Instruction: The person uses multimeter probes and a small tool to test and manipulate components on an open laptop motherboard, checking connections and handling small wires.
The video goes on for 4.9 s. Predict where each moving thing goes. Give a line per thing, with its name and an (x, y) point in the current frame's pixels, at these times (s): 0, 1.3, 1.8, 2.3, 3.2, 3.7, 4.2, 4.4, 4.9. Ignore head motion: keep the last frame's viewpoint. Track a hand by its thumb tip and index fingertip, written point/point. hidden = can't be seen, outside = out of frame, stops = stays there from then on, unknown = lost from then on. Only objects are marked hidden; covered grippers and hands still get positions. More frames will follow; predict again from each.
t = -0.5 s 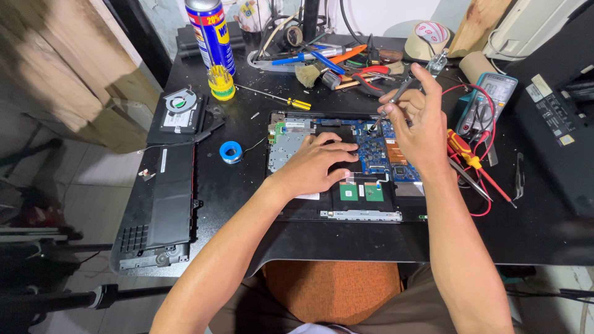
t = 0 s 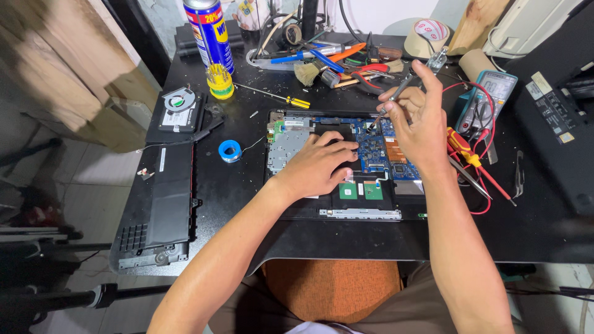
slim silver precision screwdriver: (394, 97) (379, 100) stops
left hand: (349, 175)/(354, 161) (296, 125)/(300, 118) (299, 132)/(304, 124) (301, 133)/(305, 123) stops
right hand: (388, 104)/(417, 64) (377, 108)/(393, 69) (370, 106)/(396, 64) (378, 109)/(396, 69) (377, 108)/(400, 68) (370, 109)/(401, 71) stops

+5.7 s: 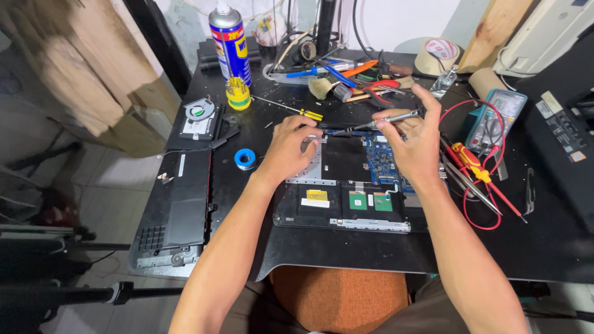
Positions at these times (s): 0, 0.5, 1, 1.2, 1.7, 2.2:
left hand: (314, 146)/(319, 135) (316, 145)/(319, 139) (328, 156)/(327, 145) (331, 154)/(329, 146) (332, 145)/(330, 141) (334, 146)/(331, 141)
right hand: (381, 123)/(414, 88) (378, 125)/(406, 89) (385, 120)/(418, 85) (389, 118)/(424, 84) (393, 114)/(430, 83) (395, 113)/(431, 83)

